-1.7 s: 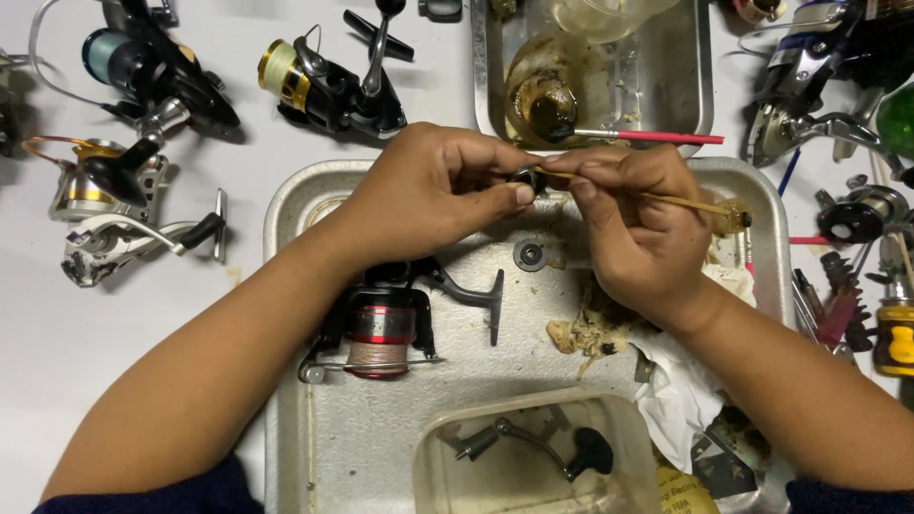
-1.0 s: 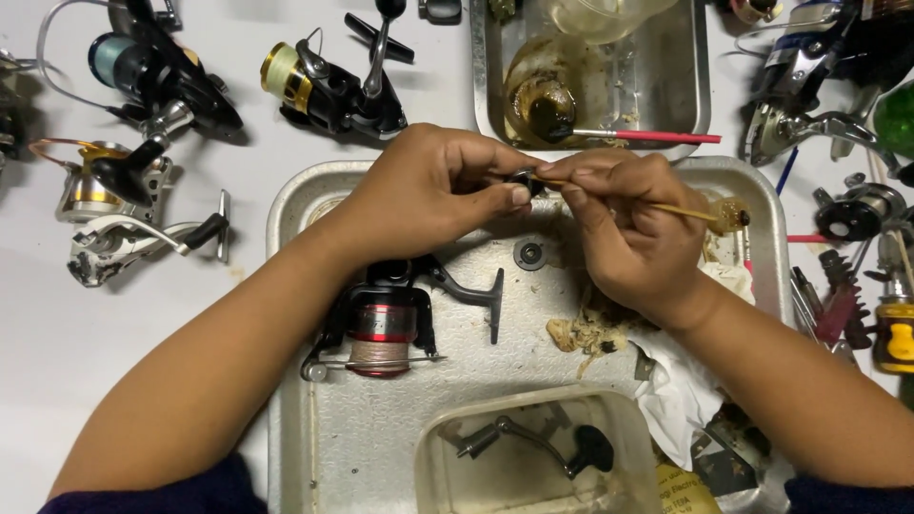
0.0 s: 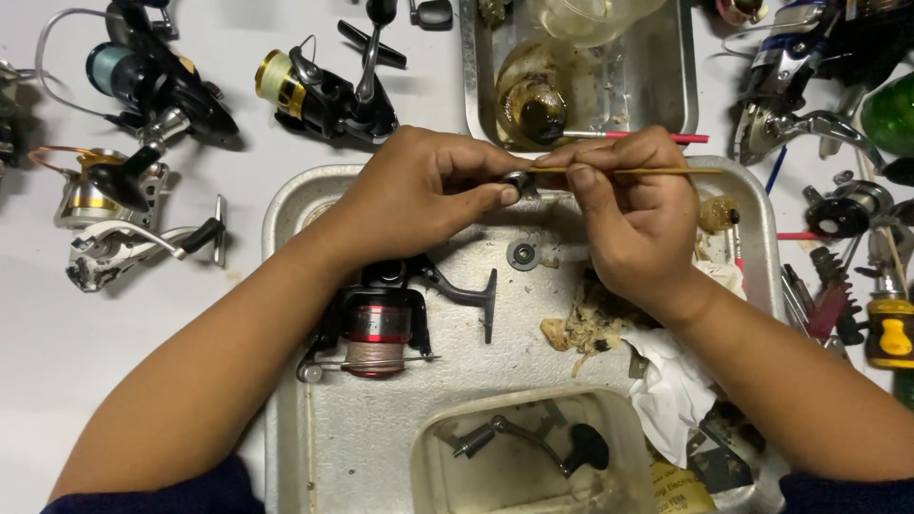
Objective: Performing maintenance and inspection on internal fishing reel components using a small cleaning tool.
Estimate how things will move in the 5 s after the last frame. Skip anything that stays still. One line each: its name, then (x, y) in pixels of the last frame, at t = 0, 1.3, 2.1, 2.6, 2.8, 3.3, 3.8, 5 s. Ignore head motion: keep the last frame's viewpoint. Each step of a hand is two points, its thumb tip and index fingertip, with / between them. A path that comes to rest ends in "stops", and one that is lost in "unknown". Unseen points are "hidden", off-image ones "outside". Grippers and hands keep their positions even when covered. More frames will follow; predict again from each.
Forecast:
small round black reel cap: (518, 184) (521, 196) (519, 203) (520, 207) (520, 205) (520, 204) (521, 206) (513, 204)
thin wooden skewer: (623, 171) (635, 185) (613, 207) (614, 218) (608, 219) (626, 217) (622, 227) (606, 233)
left hand: (514, 197)/(535, 173) (520, 204)/(534, 188) (518, 215)/(526, 207) (520, 218)/(525, 209) (517, 215)/(522, 206) (520, 213)/(522, 206) (522, 215)/(524, 208) (521, 208)/(524, 200)
right hand: (580, 169)/(592, 167) (587, 194)/(602, 182) (560, 206)/(571, 204) (557, 216)/(572, 212) (554, 213)/(568, 213) (572, 213)/(583, 213) (572, 216)/(583, 217) (553, 218)/(562, 222)

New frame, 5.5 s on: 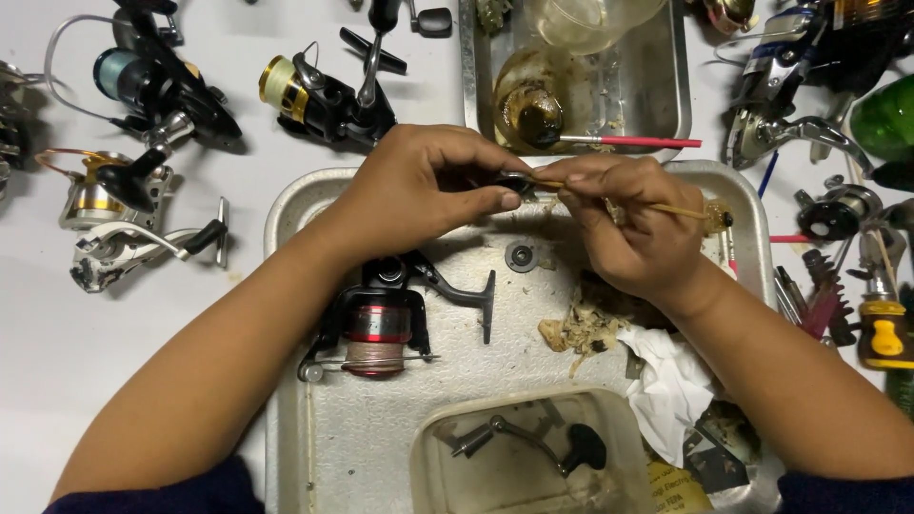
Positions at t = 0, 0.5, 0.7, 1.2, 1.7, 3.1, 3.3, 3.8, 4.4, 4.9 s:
small round black reel cap: (514, 183) (515, 191) (516, 190) (514, 179) (508, 165) (505, 169) (506, 169) (510, 166) (518, 184) (516, 181)
thin wooden skewer: (618, 200) (603, 224) (607, 215) (641, 170) (642, 146) (628, 163) (630, 162) (630, 169) (619, 180) (632, 186)
left hand: (517, 205)/(528, 171) (522, 211)/(527, 182) (523, 210)/(531, 180) (518, 206)/(512, 172) (508, 176)/(519, 144) (499, 165)/(529, 147) (500, 163)/(531, 151) (505, 184)/(517, 155) (522, 207)/(516, 175) (518, 199)/(518, 170)
right hand: (570, 195)/(583, 195) (548, 211)/(555, 205) (557, 206)/(567, 199) (593, 172)/(600, 153) (585, 160)/(601, 147) (566, 172)/(584, 160) (568, 170)/(586, 158) (568, 176)/(584, 163) (561, 182)/(579, 176) (571, 187)/(593, 183)

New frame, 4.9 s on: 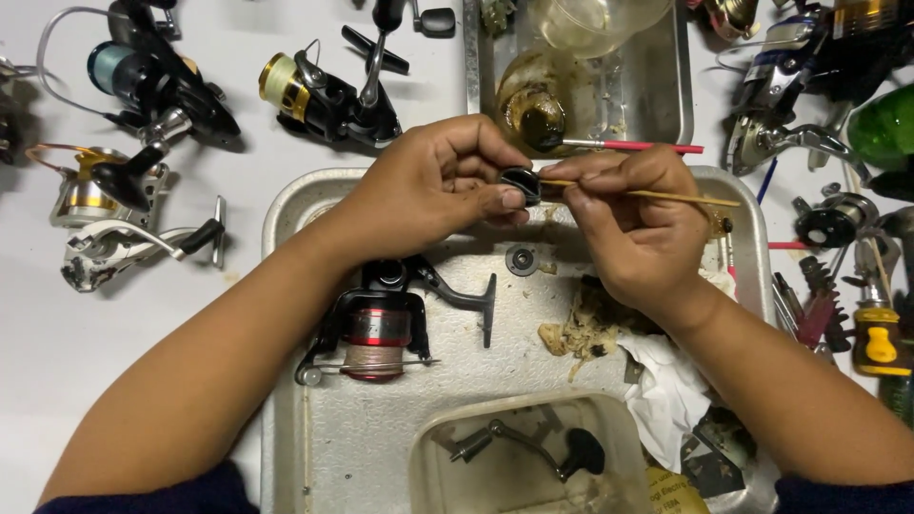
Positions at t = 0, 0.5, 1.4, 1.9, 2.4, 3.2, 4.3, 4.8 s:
small round black reel cap: (520, 186) (520, 192) (517, 197) (521, 196) (520, 198) (512, 215) (515, 210) (522, 202)
thin wooden skewer: (637, 193) (633, 196) (598, 220) (623, 222) (609, 218) (584, 227) (606, 223) (625, 213)
left hand: (523, 204)/(522, 174) (525, 212)/(524, 179) (521, 217)/(518, 194) (526, 222)/(515, 197) (525, 220)/(509, 197) (518, 239)/(505, 220) (527, 233)/(514, 212) (530, 225)/(535, 197)
right hand: (575, 193)/(598, 189) (570, 196)/(592, 192) (541, 210)/(557, 212) (565, 206)/(590, 212) (552, 208)/(568, 208) (530, 228)/(535, 216) (535, 222)/(551, 216) (554, 209)/(573, 206)

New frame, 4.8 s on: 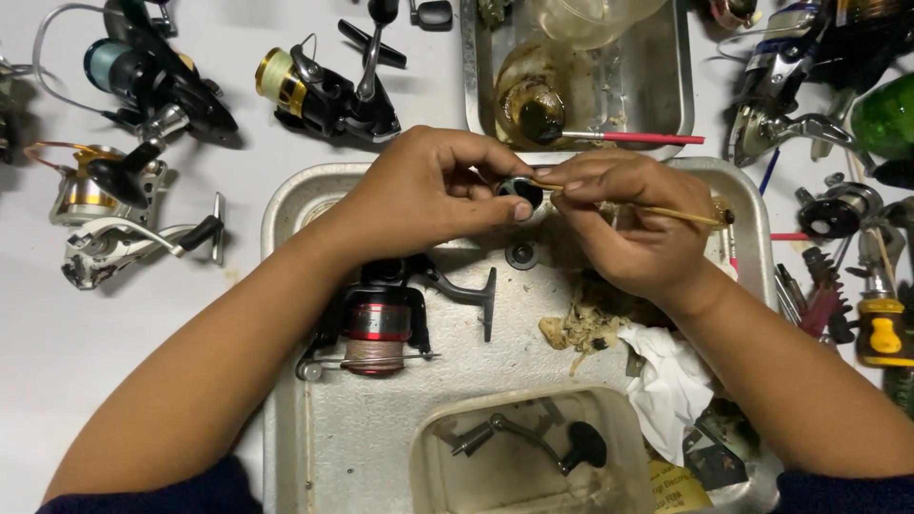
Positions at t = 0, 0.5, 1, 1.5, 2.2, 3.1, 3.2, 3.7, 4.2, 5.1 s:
small round black reel cap: (521, 194) (521, 203) (511, 210) (507, 205) (515, 203) (516, 216) (518, 213) (518, 209) (520, 211) (514, 217)
thin wooden skewer: (626, 204) (611, 217) (594, 216) (587, 209) (612, 190) (599, 210) (605, 197) (614, 209) (620, 199) (590, 210)
left hand: (529, 217)/(534, 189) (529, 225)/(525, 205) (520, 230)/(515, 213) (510, 220)/(510, 209) (522, 226)/(524, 205) (523, 234)/(514, 225) (524, 233)/(517, 224) (527, 229)/(519, 218) (528, 232)/(526, 219) (523, 237)/(511, 229)
right hand: (554, 201)/(573, 197) (543, 213)/(560, 209) (533, 224)/(539, 211) (526, 214)/(536, 202) (554, 203)/(561, 191) (539, 214)/(548, 210) (545, 212)/(555, 200) (545, 212)/(560, 206) (559, 211)/(574, 200) (531, 222)/(542, 210)

